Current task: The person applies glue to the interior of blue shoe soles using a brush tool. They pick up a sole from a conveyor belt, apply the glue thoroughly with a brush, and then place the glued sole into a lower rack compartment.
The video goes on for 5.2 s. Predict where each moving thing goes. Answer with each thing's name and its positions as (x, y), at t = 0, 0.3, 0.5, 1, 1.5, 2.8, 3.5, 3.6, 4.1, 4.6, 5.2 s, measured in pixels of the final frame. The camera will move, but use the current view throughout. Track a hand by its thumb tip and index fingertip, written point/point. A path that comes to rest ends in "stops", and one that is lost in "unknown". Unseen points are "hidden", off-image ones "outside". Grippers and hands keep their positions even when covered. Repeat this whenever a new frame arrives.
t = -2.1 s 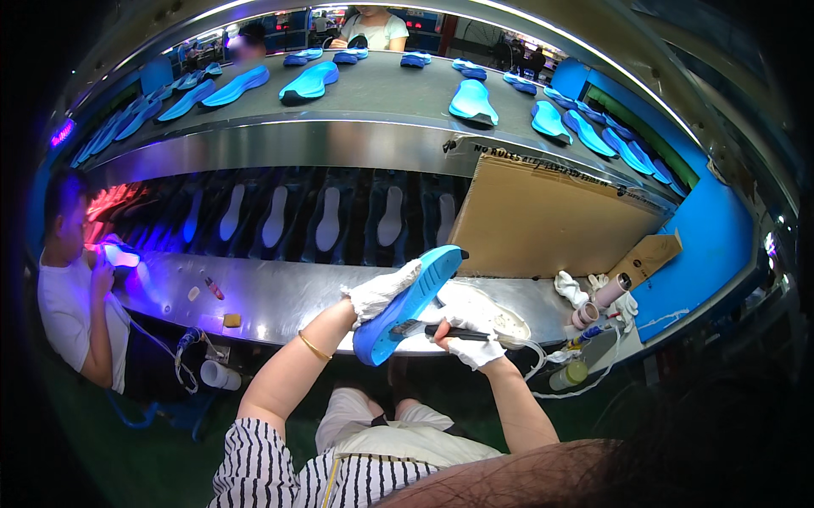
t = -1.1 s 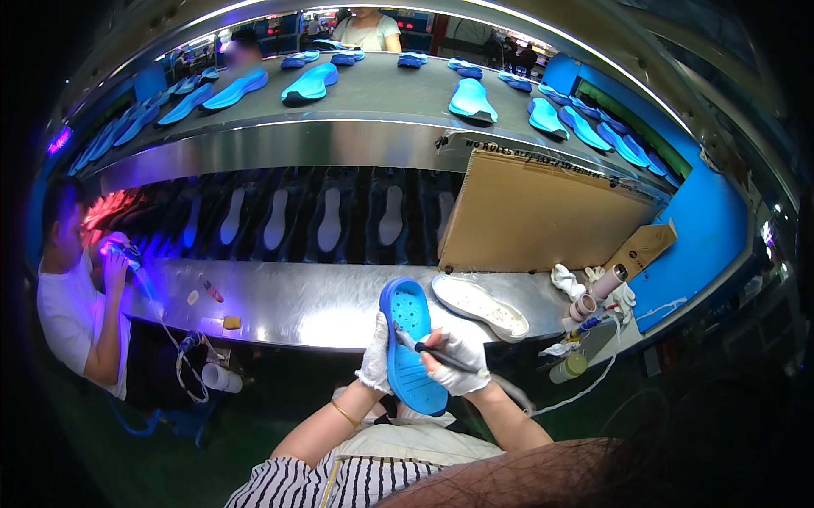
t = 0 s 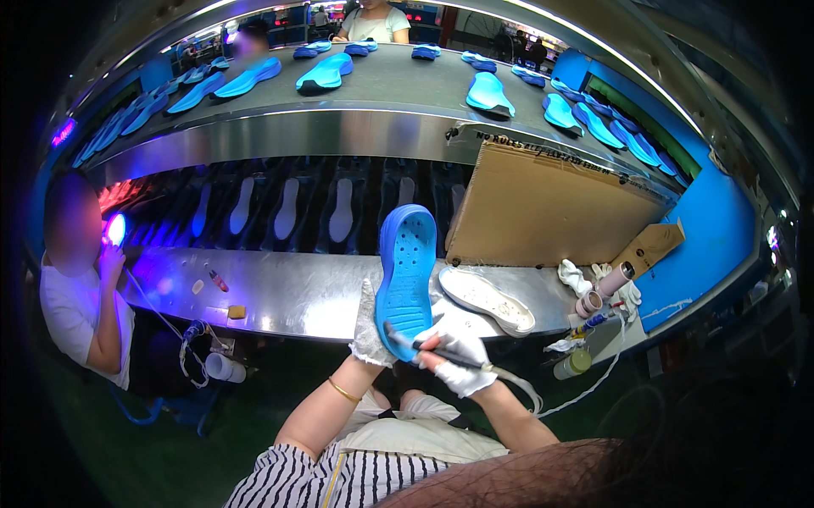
black glue brush with hose: (439, 352) (438, 350) (445, 339) (444, 349) (437, 337) (427, 342) (468, 271) (453, 270) (440, 299) (478, 314) (458, 316)
blue shoe sole: (406, 282) (403, 267) (401, 264) (407, 257) (424, 265) (404, 266) (402, 284) (402, 284) (382, 241) (402, 77) (378, 79)
left hand: (361, 284)/(420, 282) (356, 278)/(410, 269) (354, 276)/(407, 266) (357, 258)/(408, 256) (392, 248)/(429, 263) (372, 257)/(413, 260) (374, 273)/(417, 274) (378, 274)/(420, 278) (364, 228)/(396, 232) (399, 107)/(396, 88) (332, 115)/(326, 109)
right hand: (428, 356)/(430, 347) (423, 355)/(425, 346) (429, 349)/(428, 343) (428, 360)/(427, 353) (426, 343)/(428, 339) (408, 346)/(409, 341) (448, 268)/(451, 266) (438, 270)/(442, 267) (439, 302)/(434, 296) (461, 313)/(466, 307) (445, 320)/(449, 311)

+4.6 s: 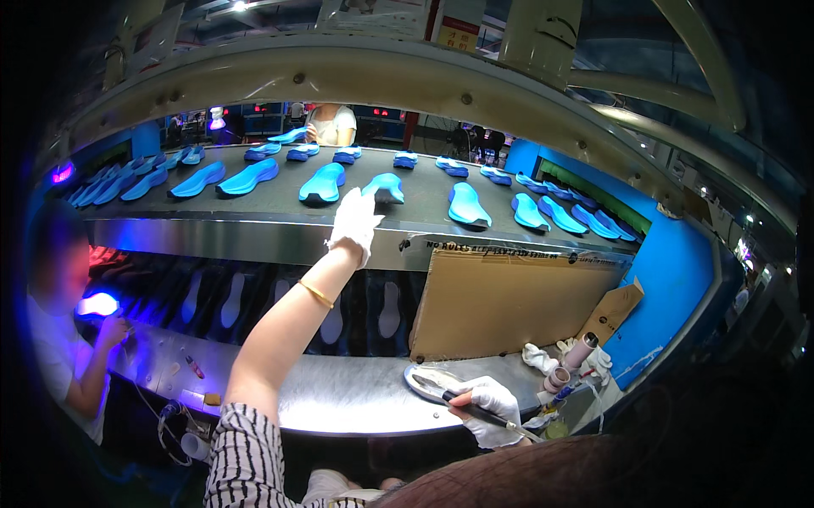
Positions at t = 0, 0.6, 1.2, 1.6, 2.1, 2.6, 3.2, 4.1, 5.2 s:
black glue brush with hose: (468, 406) (444, 410) (431, 418) (404, 410) (383, 450) (416, 457) (405, 449) (400, 440) (417, 411)
blue shoe sole: (323, 184) (317, 200) (328, 454) (363, 446) (358, 443) (370, 447) (338, 398) (375, 396) (320, 383)
left hand: (373, 215)/(369, 195) (316, 222)/(309, 215) (301, 383)/(343, 388) (320, 399)/(363, 395) (318, 399)/(362, 403) (335, 424)/(381, 430) (293, 395)/(365, 387) (372, 370)/(389, 378) (294, 341)/(339, 350)
right hand: (451, 408)/(457, 402) (432, 415)/(436, 407) (417, 422)/(426, 415) (386, 410)/(394, 404) (367, 448)/(370, 441) (401, 460)/(408, 455) (391, 457)/(395, 450) (392, 453)/(388, 445) (409, 420)/(412, 413)

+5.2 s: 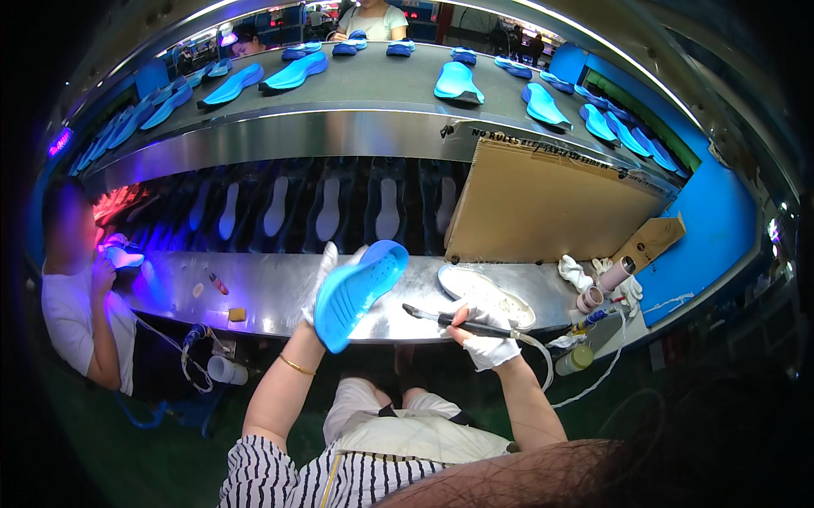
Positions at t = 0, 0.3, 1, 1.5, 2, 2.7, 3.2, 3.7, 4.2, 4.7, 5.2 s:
black glue brush with hose: (460, 323) (462, 321) (434, 357) (459, 335) (427, 367) (434, 372) (436, 344) (459, 342) (440, 348) (444, 323) (457, 275)
blue shoe sole: (359, 292) (399, 335) (396, 317) (404, 300) (392, 276) (405, 269) (430, 290) (433, 319) (414, 292) (403, 299) (414, 303)
left hand: (329, 245)/(379, 252) (382, 317)/(414, 311) (360, 294)/(407, 294) (352, 302)/(414, 294) (348, 291)/(405, 275) (357, 265)/(408, 261) (405, 268)/(435, 284) (424, 288)/(442, 307) (384, 285)/(421, 284) (381, 300)/(408, 294) (390, 294)/(427, 294)
right hand: (450, 332)/(455, 324) (444, 319)/(452, 312) (417, 361)/(418, 347) (445, 338)/(452, 331) (415, 369)/(419, 363) (423, 376)/(423, 373) (422, 357)/(422, 352) (449, 348)/(448, 344) (424, 352)/(427, 352) (425, 324)/(427, 319) (446, 276)/(452, 271)

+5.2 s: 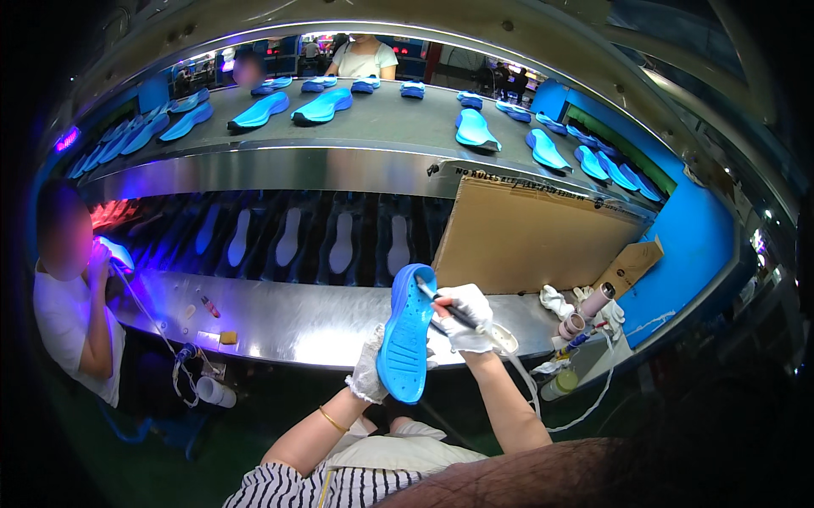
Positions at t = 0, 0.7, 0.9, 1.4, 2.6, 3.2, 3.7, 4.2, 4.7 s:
black glue brush with hose: (448, 306) (445, 345) (491, 332) (488, 333) (463, 353) (410, 353) (403, 374) (424, 389) (417, 374)
blue shoe sole: (407, 333) (378, 280) (393, 190) (388, 119) stops
blue shoe sole: (322, 107) (322, 107) (322, 107) (332, 103) (336, 381) (397, 374) (377, 370) (384, 364) (352, 314)
left hand: (383, 324)/(418, 324) (355, 268)/(377, 268) (366, 161)/(416, 175) (355, 124)/(360, 110) (304, 273)/(323, 309) (357, 332)/(393, 329) (339, 321)/(392, 326) (352, 346)/(397, 351) (311, 317)/(377, 305)
right hand: (437, 306)/(443, 302) (441, 353)/(439, 349) (476, 337)/(483, 333) (473, 336)/(482, 325) (449, 353)/(456, 340) (397, 351)/(402, 346) (392, 379)/(398, 371) (413, 388)/(419, 386) (402, 380)/(407, 374)

